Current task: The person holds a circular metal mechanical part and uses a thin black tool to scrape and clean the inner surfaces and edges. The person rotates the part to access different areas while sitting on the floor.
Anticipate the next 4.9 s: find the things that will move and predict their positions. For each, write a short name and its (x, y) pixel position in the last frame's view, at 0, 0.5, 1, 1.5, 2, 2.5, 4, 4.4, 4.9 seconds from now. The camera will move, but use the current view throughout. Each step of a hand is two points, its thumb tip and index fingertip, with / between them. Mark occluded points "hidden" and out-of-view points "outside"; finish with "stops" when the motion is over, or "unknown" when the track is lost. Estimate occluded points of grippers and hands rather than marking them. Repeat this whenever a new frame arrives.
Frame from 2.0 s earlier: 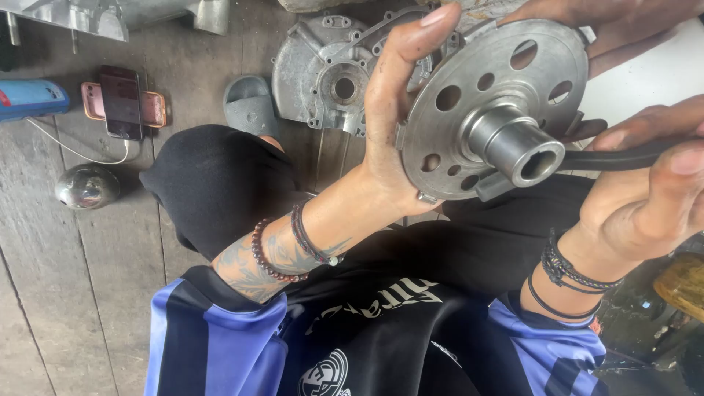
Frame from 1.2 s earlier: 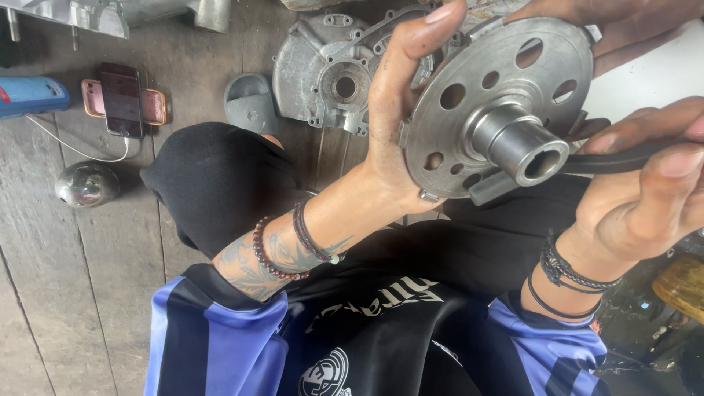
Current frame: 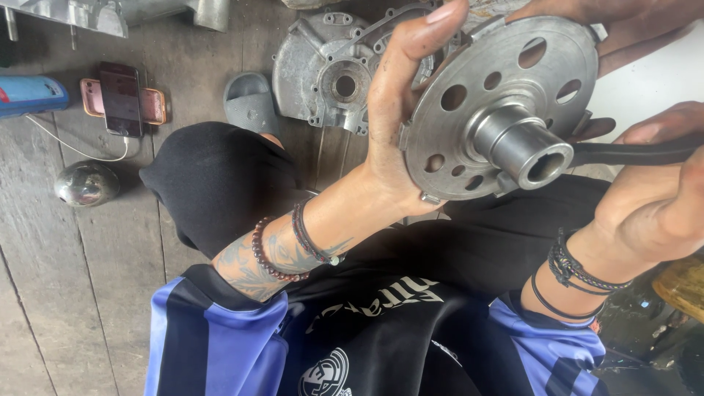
thin black tool: (608, 154) (605, 157) (609, 152) (610, 150) (598, 159) (595, 160) (590, 166) (605, 158) (607, 160)
left hand: (518, 148)/(439, 21) (520, 150)/(436, 23) (518, 168)/(435, 22) (515, 166)/(443, 24) (513, 129)/(442, 22) (514, 139)/(442, 20) (440, 40)/(478, 39) (492, 110)/(455, 24) (490, 106)/(457, 29)
right hand: (692, 145)/(654, 154) (700, 151)/(649, 139) (697, 147)/(651, 154) (701, 145)/(650, 155) (698, 145)/(632, 154) (692, 135)/(627, 157) (688, 153)/(628, 156) (682, 148)/(642, 154) (687, 159)/(653, 154)

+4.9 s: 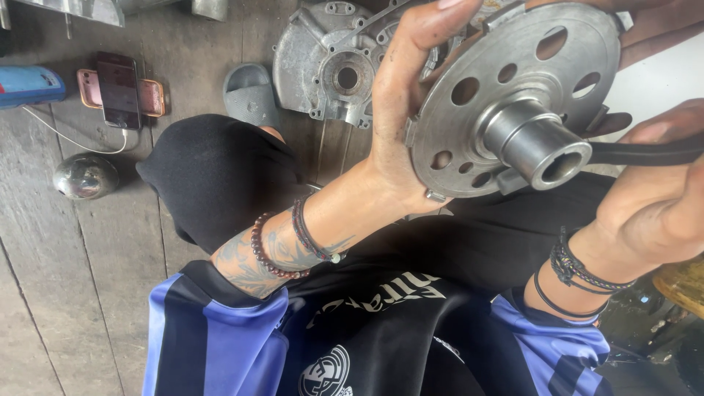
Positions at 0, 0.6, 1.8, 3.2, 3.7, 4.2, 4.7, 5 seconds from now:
left hand: (499, 97)/(467, 14) (487, 93)/(463, 16) (486, 96)/(468, 12) (493, 99)/(472, 15) (489, 92)/(473, 13) (506, 117)/(465, 13) (501, 109)/(469, 14) (506, 101)/(476, 10)
right hand: (701, 154)/(665, 148) outside/(655, 151) outside/(670, 147) outside/(680, 152) outside/(685, 161) outside/(671, 153) outside/(669, 146) outside/(644, 154)

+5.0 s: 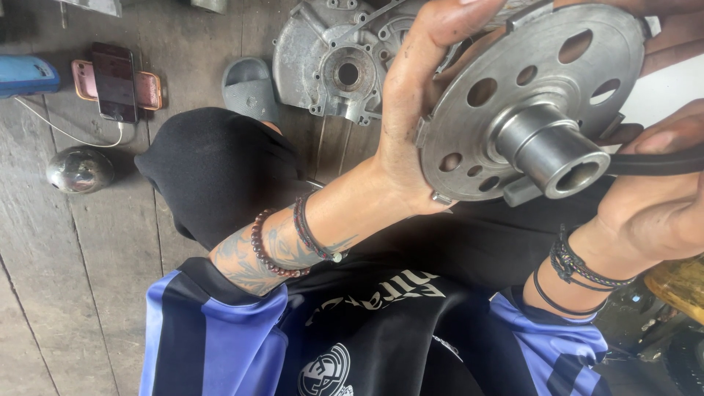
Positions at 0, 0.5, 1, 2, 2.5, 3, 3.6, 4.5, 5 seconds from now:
left hand: (518, 103)/(493, 9) (520, 108)/(491, 14) (510, 98)/(491, 11) (483, 77)/(490, 15) (531, 142)/(500, 15) (477, 59)/(505, 20) (485, 77)/(495, 23) (513, 100)/(498, 22) (514, 101)/(494, 26)
right hand: outside/(648, 158) (703, 164)/(644, 161) outside/(648, 156) unknown

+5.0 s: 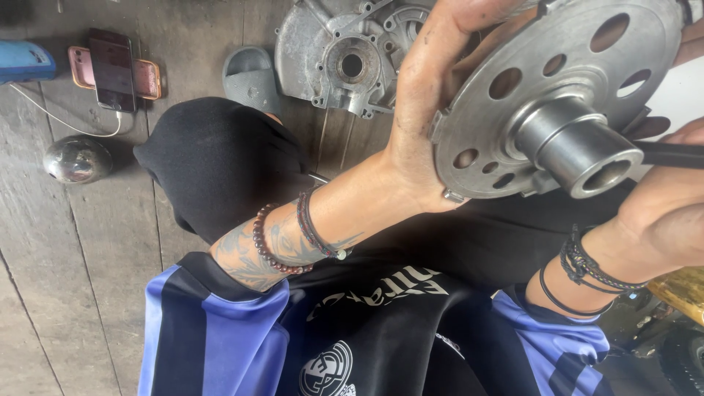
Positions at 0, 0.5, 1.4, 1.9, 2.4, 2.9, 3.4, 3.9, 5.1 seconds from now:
thin black tool: (650, 153) (643, 165) (647, 157) (648, 153) (644, 163) (642, 160) (644, 156) (639, 162) (646, 160)
left hand: (533, 93)/(517, 12) (496, 62)/(521, 8) (494, 43)/(526, 5) (523, 79)/outside (531, 88)/(526, 0) (506, 64)/outside (493, 36)/outside (507, 60)/outside (503, 48)/(534, 2)
right hand: outside/(679, 147) outside/(662, 158) outside/(685, 158) outside/(679, 159) outside/(661, 157) outside/(691, 154) outside/(692, 154) outside/(674, 164) outside/(694, 143)

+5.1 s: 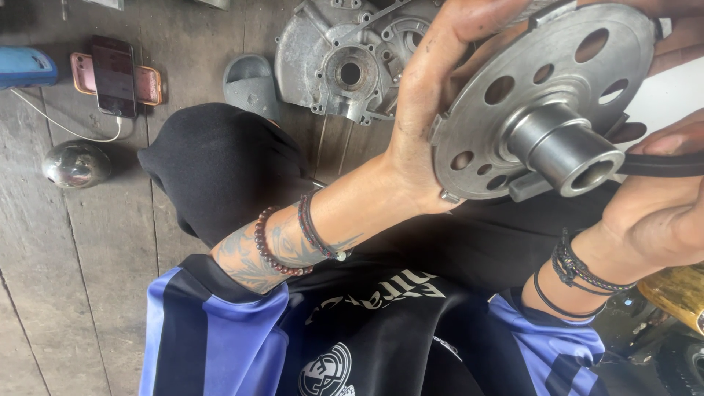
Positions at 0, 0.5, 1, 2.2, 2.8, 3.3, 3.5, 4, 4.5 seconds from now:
left hand: (496, 57)/(525, 14) (519, 89)/(524, 14) (500, 61)/(524, 12) (516, 76)/(524, 19) (492, 53)/(524, 8) (506, 71)/(524, 12) (522, 93)/(522, 10) (504, 70)/(522, 10) (508, 66)/(527, 8)
right hand: outside/(681, 148) outside/(658, 162) outside/(653, 160) (682, 153)/(655, 169) outside/(675, 170) unknown

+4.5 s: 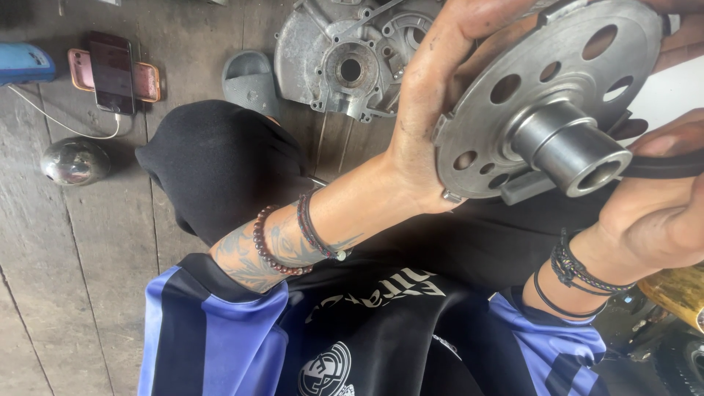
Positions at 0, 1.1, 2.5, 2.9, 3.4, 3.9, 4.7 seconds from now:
left hand: (508, 66)/(528, 6) (505, 59)/(522, 16) (501, 49)/(543, 6) (490, 36)/(540, 3) (493, 26)/(532, 10) (493, 29)/(532, 7) (497, 38)/(531, 8)
right hand: (702, 168)/(650, 163) (691, 146)/(670, 171) (703, 169)/(653, 167) outside/(656, 161) outside/(657, 161) outside/(664, 162) outside/(696, 167)

